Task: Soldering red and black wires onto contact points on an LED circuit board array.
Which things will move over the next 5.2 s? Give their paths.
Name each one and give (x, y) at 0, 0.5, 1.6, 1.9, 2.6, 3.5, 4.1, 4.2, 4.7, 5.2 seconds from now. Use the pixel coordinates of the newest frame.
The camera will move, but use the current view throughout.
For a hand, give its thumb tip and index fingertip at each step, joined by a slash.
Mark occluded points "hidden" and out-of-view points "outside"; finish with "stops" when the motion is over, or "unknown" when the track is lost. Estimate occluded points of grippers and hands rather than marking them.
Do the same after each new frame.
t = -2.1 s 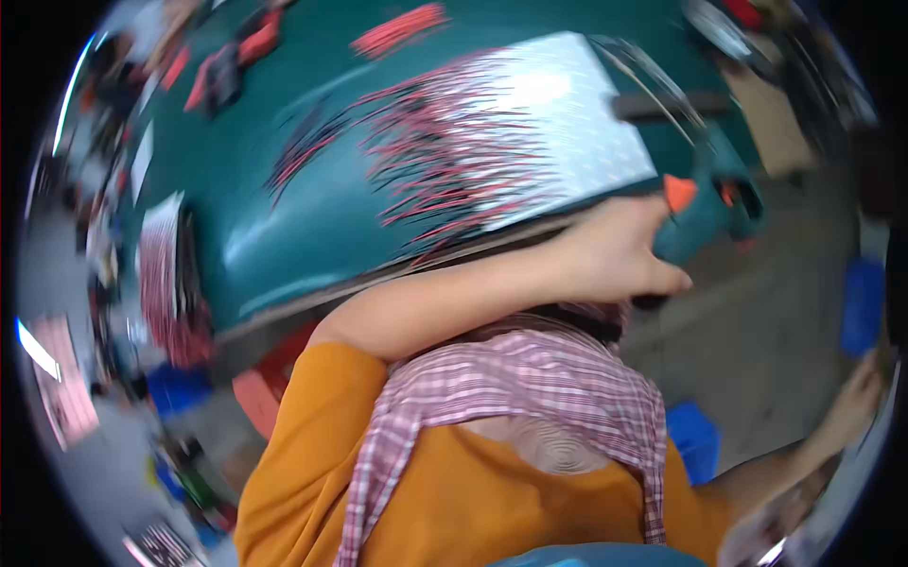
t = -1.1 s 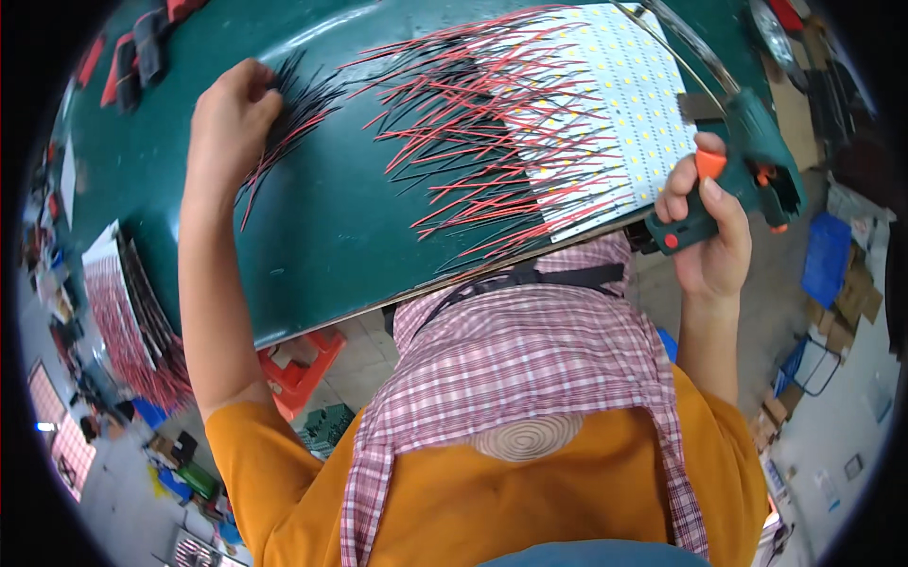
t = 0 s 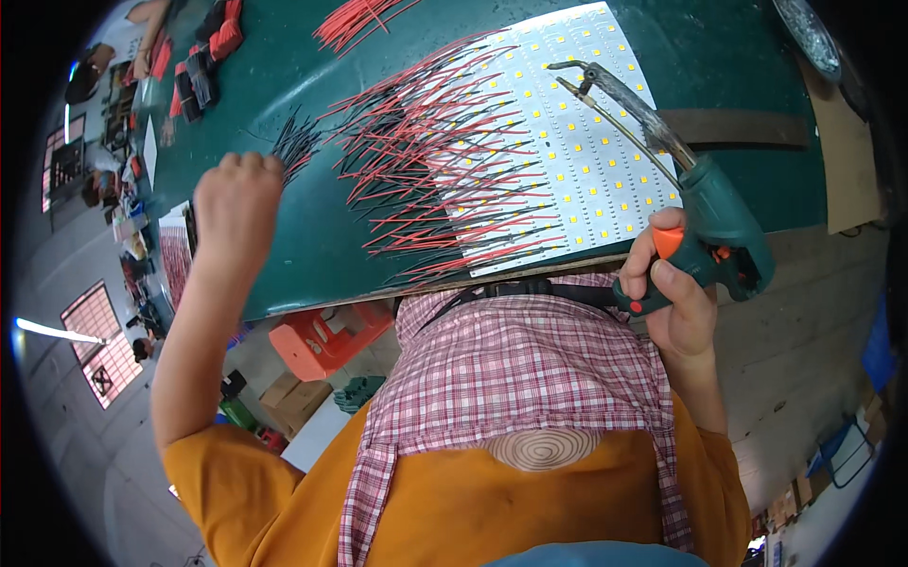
green soldering gun: (705, 189) (680, 185) (624, 207) (609, 174) (605, 200) (565, 142) (587, 163) (605, 155) (603, 124) (595, 111)
small bunch of black wires: (281, 159) (291, 101) (454, 76) (440, 71) (432, 68) (389, 45) (402, 48) (396, 45) (364, 32) (409, 18)
left hand: (265, 179)/(267, 175) (302, 141)/(326, 116) (446, 110)/(456, 84) (432, 105)/(443, 80) (425, 106)/(434, 79) (389, 78)/(400, 59) (400, 88)/(407, 66) unknown
right hand: (663, 266)/(656, 212) (627, 257)/(629, 192) (579, 267)/(571, 259) (563, 243)/(563, 185) (560, 268)/(553, 259) (518, 207)/(518, 211) (534, 235)/(539, 230) (539, 226)/(542, 218) (541, 207)/(548, 171) (539, 194)/(538, 184)

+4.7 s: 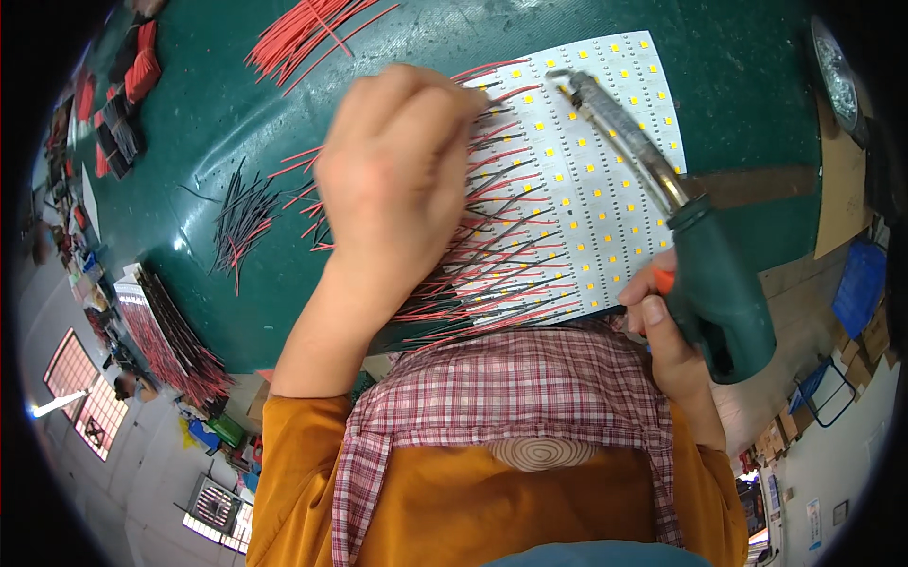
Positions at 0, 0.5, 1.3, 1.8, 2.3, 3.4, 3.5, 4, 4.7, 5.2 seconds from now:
green soldering gun: (697, 230) (686, 207) (697, 244) (676, 242) (688, 260) (684, 273) (680, 274) (672, 269) (693, 264) (689, 244)
small bunch of black wires: (491, 102) (526, 78) (549, 104) (542, 101) (542, 114) (544, 137) (545, 142) (541, 133) hidden hidden
left hand: (459, 118)/(477, 100) (486, 92)/(510, 80) (505, 114)/(536, 104) (497, 124)/(529, 109) (503, 139)/(528, 116) (504, 159)/(528, 141) (506, 173)/(532, 152) (511, 159)/(528, 143) (519, 170)/(520, 166) outside
right hand: (640, 301)/(643, 263) (633, 283)/(631, 273) (643, 306)/(641, 302) (635, 305)/(637, 279) (640, 312)/(641, 298) (638, 323)/(630, 309) (636, 325)/(629, 313) (631, 319)/(626, 311) (645, 316)/(646, 289) (645, 291)/(656, 250)

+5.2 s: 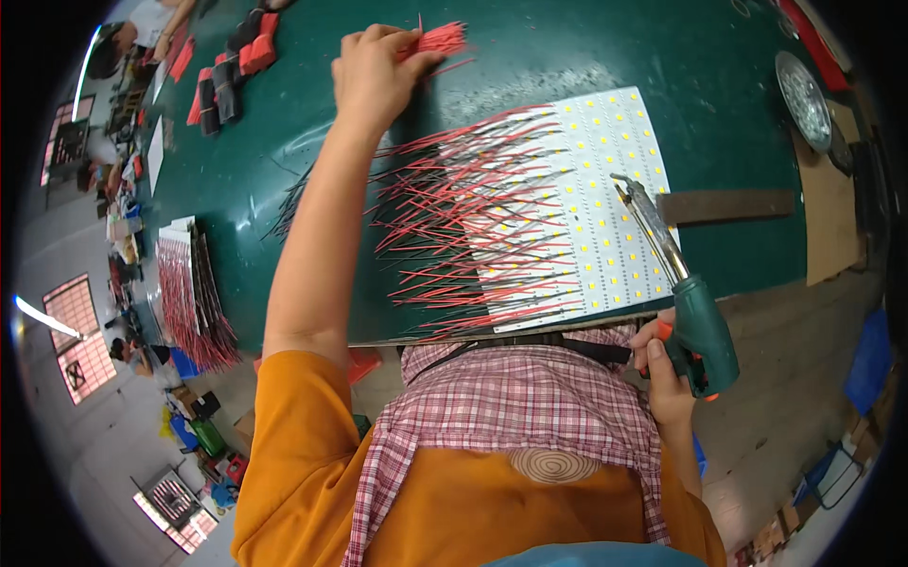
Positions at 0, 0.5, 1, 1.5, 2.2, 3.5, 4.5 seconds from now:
green soldering gun: (692, 299) (687, 294) (688, 300) (684, 320) (684, 311) (677, 299) (669, 365)
small bunch of red wires: (430, 41) (417, 39) (390, 57) (346, 90) (354, 140) (330, 118) (568, 276)
left hand: (435, 55)/(415, 37) (399, 35)/(401, 29) (381, 50)/(382, 45) (394, 114)/(392, 113) (352, 128)/(352, 114) (317, 98)/(327, 85) (538, 284)/(561, 271)
right hand: (652, 343)/(663, 305) (647, 337)/(641, 334) (644, 343)/(643, 328) (639, 366)/(637, 354) (643, 357)/(650, 323) (637, 353)/(633, 346) (633, 400)/(631, 392)

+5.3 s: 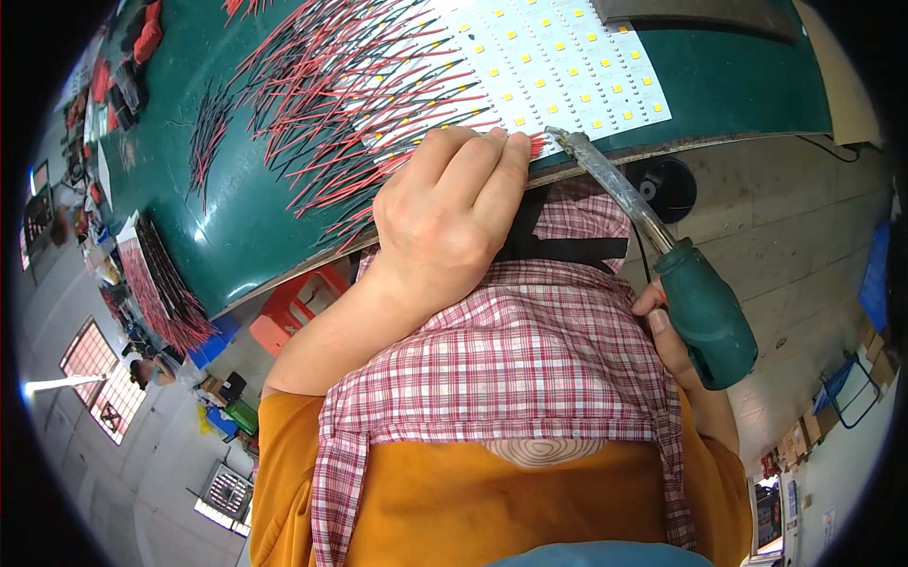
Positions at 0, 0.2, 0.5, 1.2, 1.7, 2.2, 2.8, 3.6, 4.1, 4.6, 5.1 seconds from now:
green soldering gun: (682, 266) (694, 267) (693, 262) (686, 253) (695, 246) (689, 237) (694, 231) (699, 215) (682, 196) (673, 202) (686, 185)
small bunch of red wires: (531, 146) (532, 145) (531, 145) (522, 125) (522, 126) (508, 106) (512, 108) (498, 86) (489, 64) (489, 64) (476, 62)
left hand: (506, 165)/(518, 139) (490, 167)/(520, 138) (490, 166)/(518, 139) (477, 143)/(510, 121) (481, 143)/(509, 122) (476, 132)/(493, 106) (481, 127)/(494, 106) (463, 119)/(480, 84) (452, 91)/(469, 64) (456, 105)/(472, 69) (438, 90)/(457, 56)
right hand: (644, 306)/(646, 285) (649, 306)/(649, 289) (649, 301)/(648, 286) (644, 296)/(642, 277) (647, 296)/(644, 289) (641, 290)/(642, 276) (648, 286)/(642, 278) (647, 279)/(640, 255) (638, 265)/(630, 252) (632, 265)/(628, 260) (637, 257)/(628, 243)

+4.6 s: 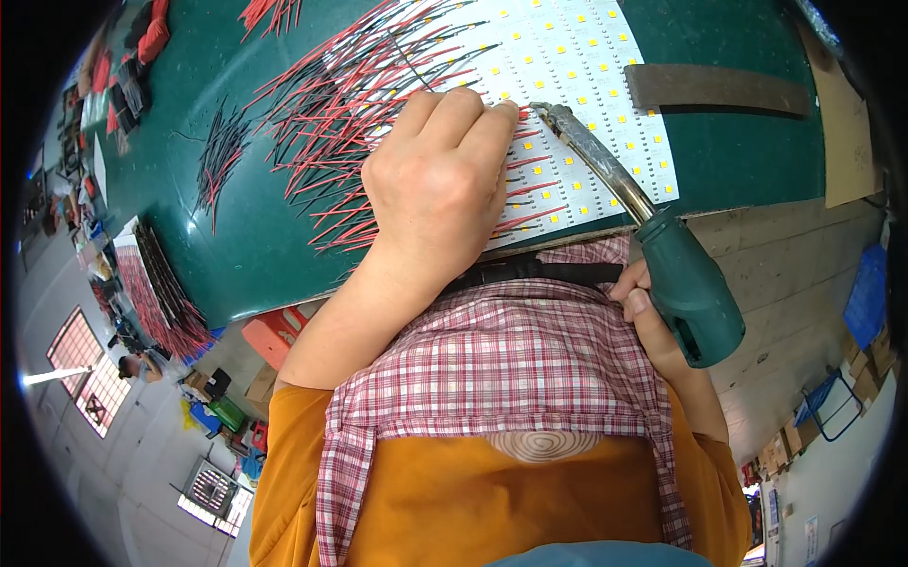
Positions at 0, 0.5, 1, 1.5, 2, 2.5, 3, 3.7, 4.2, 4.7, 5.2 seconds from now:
green soldering gun: (664, 238) (677, 226) (670, 236) (663, 233) (680, 224) (666, 231) (676, 221) (660, 223) (677, 197) (662, 208) (684, 203)
small bunch of red wires: (521, 112) (512, 112) (523, 110) (529, 109) (525, 114) (515, 101) (516, 111) (513, 94) (506, 94) (508, 82) (506, 84)
left hand: (487, 145)/(506, 117) (475, 132)/(497, 105) (487, 134)/(508, 113) (491, 139)/(509, 111) (488, 129)/(503, 107) (476, 131)/(493, 109) (475, 121)/(499, 108) (484, 118)/(495, 100) (472, 108)/(486, 92) stops
right hand: (626, 290)/(622, 286) (631, 285)/(624, 273) (628, 286)/(626, 277) (624, 288)/(621, 281) (632, 287)/(627, 275) (622, 288)/(618, 288) (628, 287)/(623, 280) (621, 287)/(617, 279) (629, 274)/(620, 267) (620, 285)/(613, 270) (636, 274)/(636, 233)

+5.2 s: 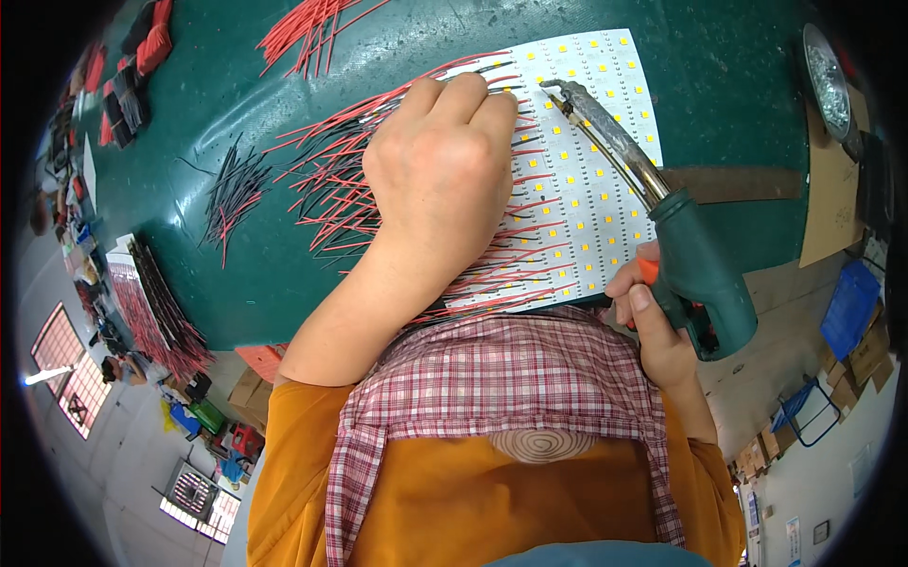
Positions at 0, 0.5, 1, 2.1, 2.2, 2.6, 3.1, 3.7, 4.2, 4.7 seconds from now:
green soldering gun: (680, 223) (717, 184) (681, 184) (718, 202) (717, 199) (716, 195) (709, 204) (709, 212) (719, 209) (702, 227)
small bunch of red wires: (519, 101) (541, 50) (534, 59) hidden hidden hidden hidden hidden hidden hidden
small bunch of black wires: hidden hidden hidden (237, 160) (237, 160) (208, 134) (188, 129) (147, 156) (201, 164) (213, 209)
left hand: (484, 124)/(498, 111) (526, 54)/(534, 43) (518, 68)/(516, 65) (252, 176)/(227, 145) (252, 162)/(229, 133) (204, 129)/(199, 124) (181, 129)/(176, 125) (129, 137)/(120, 123) (197, 146)/(197, 132) (226, 200)/(228, 208)
right hand: (632, 288)/(633, 249) (660, 253)/(665, 208) (647, 254)/(635, 253) (672, 258)/(683, 221) (668, 257)/(679, 220) (665, 258)/(675, 222) (661, 264)/(670, 227) (658, 265)/(669, 228) (666, 264)/(677, 225) (648, 281)/(660, 243)

